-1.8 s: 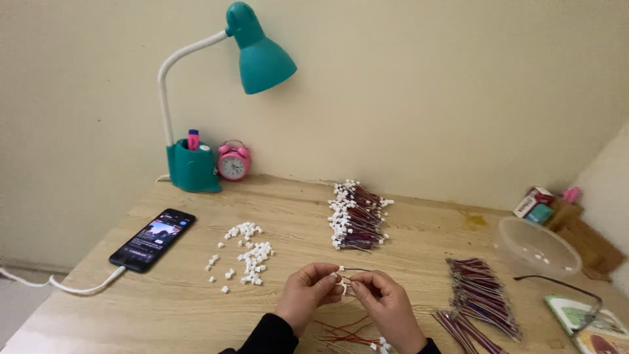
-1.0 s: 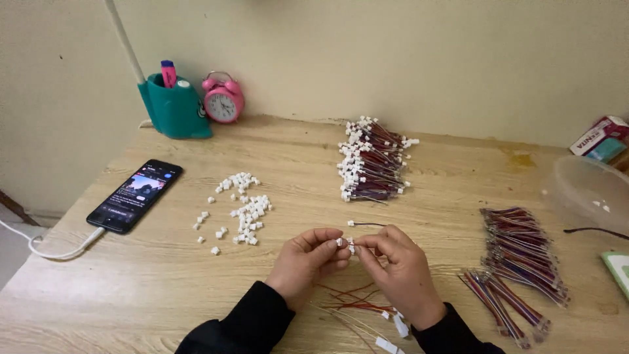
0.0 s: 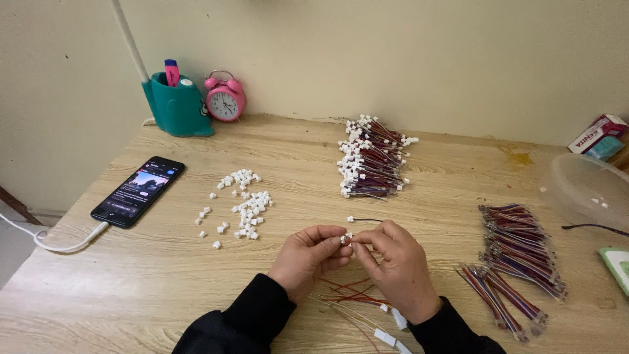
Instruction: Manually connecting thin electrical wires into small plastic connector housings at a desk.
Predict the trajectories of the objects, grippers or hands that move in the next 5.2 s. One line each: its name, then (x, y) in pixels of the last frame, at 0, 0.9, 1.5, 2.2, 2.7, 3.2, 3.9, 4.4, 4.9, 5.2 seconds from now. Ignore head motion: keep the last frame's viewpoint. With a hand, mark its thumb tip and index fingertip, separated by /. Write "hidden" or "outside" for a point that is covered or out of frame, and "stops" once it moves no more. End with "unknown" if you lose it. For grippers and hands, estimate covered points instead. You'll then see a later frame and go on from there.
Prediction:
small white connector housing: (343, 239) (344, 239) (348, 218) (345, 227) (345, 228) (319, 237) (280, 251) stops
small white connector housing: (202, 234) (202, 234) (202, 234) (202, 234) (202, 234) (202, 234) hidden hidden (345, 235) (345, 235)
thin red wire with white plug: (354, 241) (354, 241) (357, 220) (354, 229) (353, 229) (348, 238) (349, 241) (351, 240) (357, 239) (357, 240)
left hand: (340, 241)/(343, 233) (339, 241)/(344, 233) (344, 217)/(349, 213) (341, 228)/(345, 222) (341, 229)/(345, 225) (317, 232)/(324, 228) (202, 231)/(200, 223) (282, 229)/(285, 227) (339, 239)/(339, 232) (339, 240)/(339, 231)
right hand: (356, 244)/(353, 239) (354, 246)/(352, 239) (356, 222)/(354, 216) (356, 232)/(352, 225) (359, 233)/(352, 227) (356, 245)/(355, 242) stops

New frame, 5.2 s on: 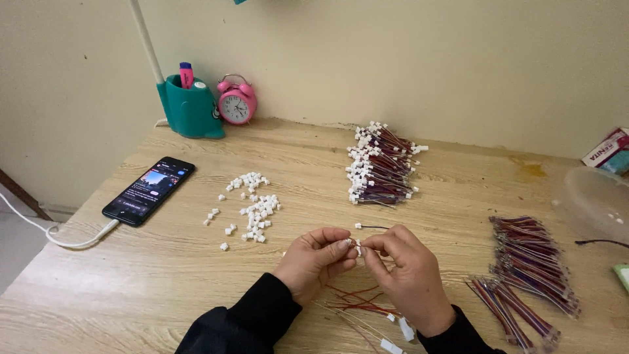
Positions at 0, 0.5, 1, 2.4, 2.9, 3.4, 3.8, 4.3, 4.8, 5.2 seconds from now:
small white connector housing: (224, 247) (224, 247) (224, 247) (224, 247) (224, 247) (264, 247) (296, 248) (338, 248) (341, 246) (343, 250)
thin red wire with white plug: (365, 246) (373, 247) (381, 247) (382, 240) (358, 243) (356, 247) (372, 236) stops
thin red wire with white plug: hidden hidden hidden hidden hidden hidden (349, 296) (346, 290) (364, 251) (360, 252)
left hand: (346, 246)/(345, 236) (347, 248)/(346, 239) (346, 248)/(346, 239) (347, 247)/(347, 230) (220, 244)/(225, 231) (234, 243)/(227, 246) (334, 241)/(335, 237) (342, 252)/(343, 246) (338, 252)/(343, 239) (339, 255)/(342, 245)
right hand: (366, 250)/(362, 245) (364, 250)/(363, 246) (364, 249)/(362, 247) (368, 244)/(370, 236) (368, 250)/(369, 241) (369, 255)/(366, 247) (358, 296)/(362, 292) (360, 295)/(368, 294) (369, 256)/(370, 259) (363, 257)/(362, 255)

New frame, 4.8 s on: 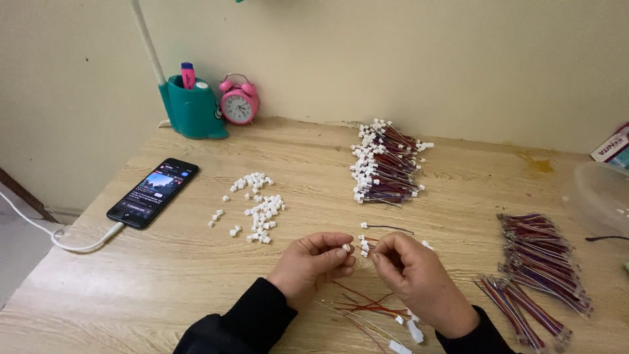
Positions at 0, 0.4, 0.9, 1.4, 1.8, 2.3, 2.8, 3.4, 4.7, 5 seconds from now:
small white connector housing: (347, 248) (349, 252) (349, 253) (350, 255) (351, 257) (354, 256) (354, 251) (363, 237) (363, 230) (363, 230)
thin red wire with white plug: (371, 253) (368, 254) (367, 255) (367, 256) (367, 257) (364, 259) (368, 252) (372, 238) (383, 239) (383, 239)
thin red wire with white plug: hidden hidden hidden hidden hidden hidden (363, 296) (363, 296) (351, 273) (356, 264)
left hand: (345, 254)/(348, 240) (345, 256)/(348, 246) (346, 258)/(347, 248) (346, 259)/(349, 248) (348, 260)/(350, 251) (349, 261)/(352, 253) (350, 259)/(354, 243) (340, 262)/(341, 254) (344, 265)/(338, 262) (342, 260)/(340, 256)
right hand: (376, 257)/(377, 261) (370, 259)/(369, 257) (370, 256)/(370, 256) (370, 257)/(371, 259) (369, 259)/(370, 260) (365, 259)/(369, 262) (364, 256)/(367, 252) (372, 246)/(369, 237) (360, 279)/(355, 273) (367, 266)/(365, 265)

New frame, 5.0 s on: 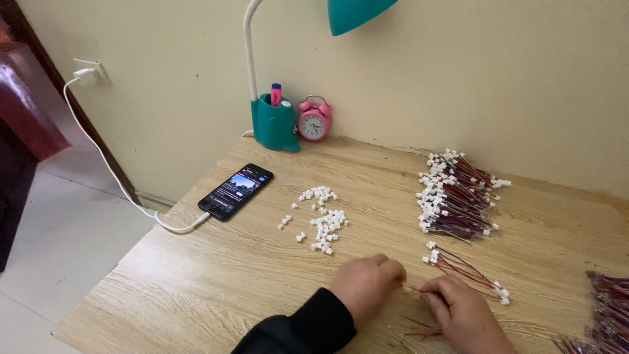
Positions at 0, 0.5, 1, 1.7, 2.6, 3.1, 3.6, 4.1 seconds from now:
small white connector housing: (349, 269) (349, 269) hidden hidden (414, 278) (417, 281) (419, 282) (433, 270)
thin red wire with white plug: (418, 290) (428, 278) (438, 273) (441, 273) (439, 279) (439, 281) (433, 285) (454, 274)
left hand: (401, 284)/(399, 280) (302, 242)/(293, 231) (359, 277)/(355, 260) (414, 272)/(409, 263) (408, 279)/(414, 272) (411, 281)/(417, 274) (413, 282)/(416, 276) (413, 283)/(414, 265)
right hand: (424, 297)/(422, 295) (428, 291)/(432, 288) (440, 285)/(434, 275) (440, 280)/(436, 273) (437, 284)/(435, 283) (434, 285)/(434, 286) (431, 287)/(431, 289) (444, 276)/(440, 270)

